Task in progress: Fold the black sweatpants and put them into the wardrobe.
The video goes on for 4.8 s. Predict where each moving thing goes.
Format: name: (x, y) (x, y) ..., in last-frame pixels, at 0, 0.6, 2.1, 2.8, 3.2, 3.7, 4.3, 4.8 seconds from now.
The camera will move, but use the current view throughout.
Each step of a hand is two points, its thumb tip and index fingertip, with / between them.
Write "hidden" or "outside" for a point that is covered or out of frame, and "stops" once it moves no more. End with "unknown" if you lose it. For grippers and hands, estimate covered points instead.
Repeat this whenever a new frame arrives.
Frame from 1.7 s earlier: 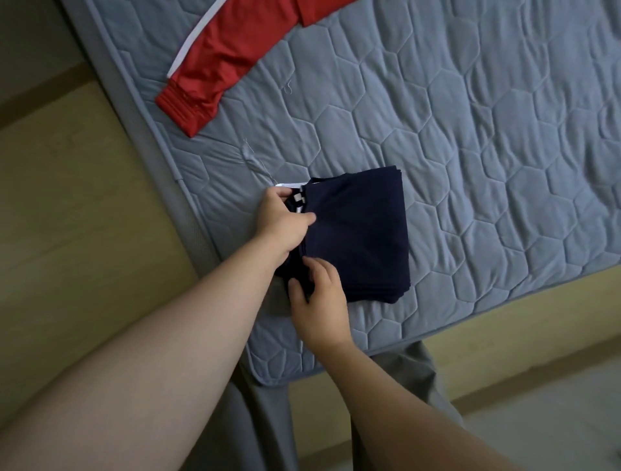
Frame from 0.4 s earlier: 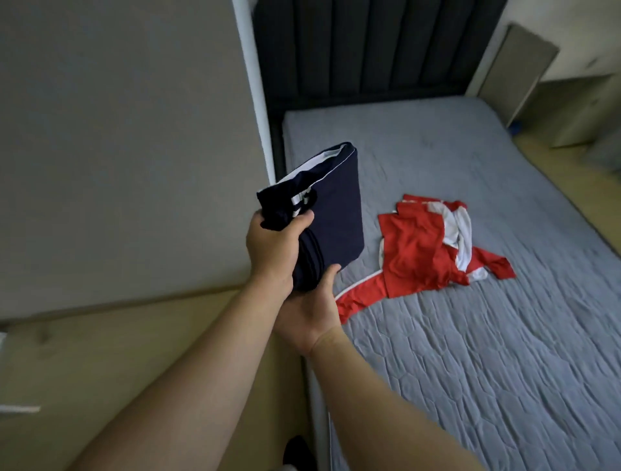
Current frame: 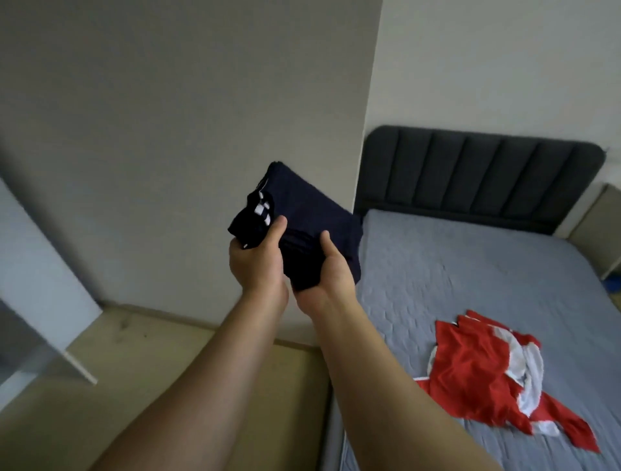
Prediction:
dark navy sweatpants: (299, 223) (2, 430) outside hidden hidden hidden hidden hidden
left hand: (284, 220)/(264, 224) outside outside unknown
right hand: (313, 229)/(304, 243) outside/(28, 405) outside unknown

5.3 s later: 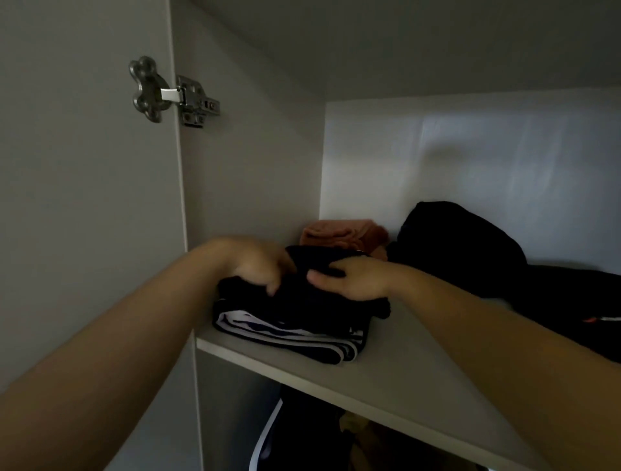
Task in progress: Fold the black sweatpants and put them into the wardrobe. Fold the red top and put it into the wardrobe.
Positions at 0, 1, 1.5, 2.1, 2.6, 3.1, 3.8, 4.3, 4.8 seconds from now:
dark navy sweatpants: (303, 289) (311, 291) (321, 296) hidden hidden hidden hidden hidden hidden
left hand: (274, 295)/(295, 285) (299, 280)/(282, 263) (303, 260)/(300, 246) unknown
right hand: (308, 269)/(327, 280) (327, 269)/(342, 264) (345, 269)/(353, 266) unknown

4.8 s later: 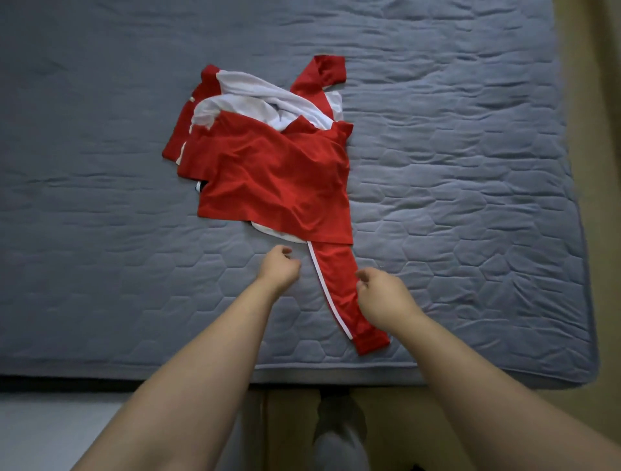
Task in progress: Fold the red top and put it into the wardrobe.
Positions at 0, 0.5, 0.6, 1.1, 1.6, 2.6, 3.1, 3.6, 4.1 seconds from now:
red polo shirt: (274, 177) (274, 177) (273, 175) (274, 160) (364, 210) outside outside outside outside
left hand: (297, 263)/(291, 251) (280, 204)/(285, 212) (277, 203)/(280, 214) (277, 174)/(272, 171) unknown
right hand: (362, 282)/(358, 279) (349, 266)/(349, 258) (352, 265)/(352, 257) (357, 257)/(356, 249) (589, 123)/(572, 57) unknown

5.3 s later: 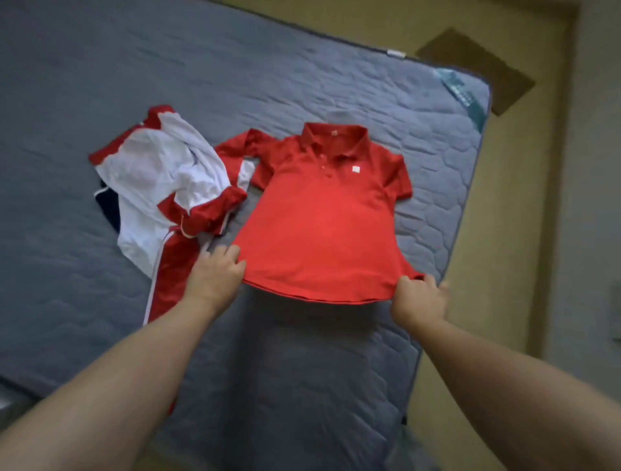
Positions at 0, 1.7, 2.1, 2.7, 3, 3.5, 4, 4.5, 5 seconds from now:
red polo shirt: (323, 218) (304, 328) (299, 342) (312, 349) (329, 343) (328, 346) (302, 347) (296, 339) (275, 336)
left hand: (229, 274)/(232, 275) (173, 439)/(170, 438) (188, 407)/(168, 406) (394, 274)/(386, 266) (406, 282)/(407, 280) (421, 289)/(409, 292) (323, 305)/(311, 293) (220, 285)/(208, 291) (219, 271)/(215, 273)

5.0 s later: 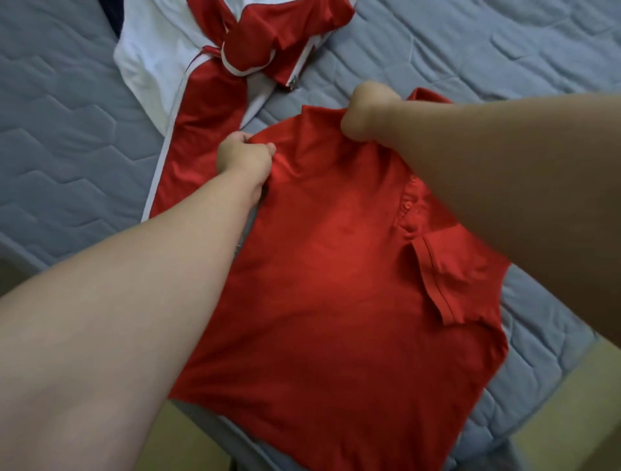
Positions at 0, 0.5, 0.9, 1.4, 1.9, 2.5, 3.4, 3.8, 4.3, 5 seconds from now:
red polo shirt: (344, 277) (341, 272) (344, 277) (363, 294) (377, 296) (385, 286) (372, 305) (361, 304) (366, 306) (361, 318)
left hand: (274, 145)/(266, 146) (260, 143)/(249, 143) (258, 146)/(251, 147) (310, 238)/(302, 239) (390, 160)/(384, 133) (370, 126)/(373, 134) (278, 316)/(283, 302) (270, 347)/(292, 297) (275, 361)/(286, 348) (299, 340)/(300, 328)
right hand: (355, 120)/(360, 116) (319, 107)/(314, 102) (345, 112)/(318, 109) (367, 163)/(371, 158) (511, 195)/(549, 173) (529, 201)/(530, 198) (444, 422)/(443, 401) (390, 439)/(382, 386) (391, 441)/(399, 392) (367, 405)/(366, 384)

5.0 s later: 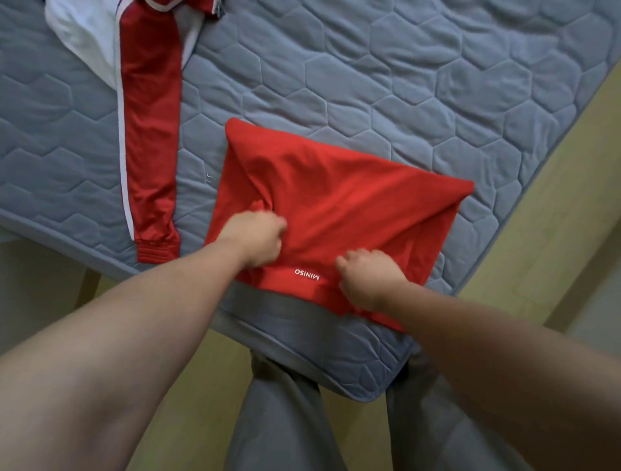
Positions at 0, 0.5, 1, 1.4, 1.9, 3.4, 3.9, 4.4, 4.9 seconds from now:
red polo shirt: (330, 218) (327, 223) (332, 224) (343, 179) (337, 215) (340, 178) stops
left hand: (276, 238)/(277, 232) (254, 124)/(247, 124) (272, 143)/(286, 138) (249, 104)/(262, 99) (229, 207)/(234, 202) (261, 214)/(240, 199) (249, 227)/(246, 227) (253, 185)/(232, 175) (268, 167)/(268, 137)
right hand: (340, 277)/(339, 264) (423, 170)/(422, 162) (430, 185)/(429, 185) (452, 93)/(444, 95) (452, 214)/(449, 213) (407, 213)/(413, 197) (421, 227)/(419, 208) (420, 225)/(422, 207) (417, 164)/(423, 134)

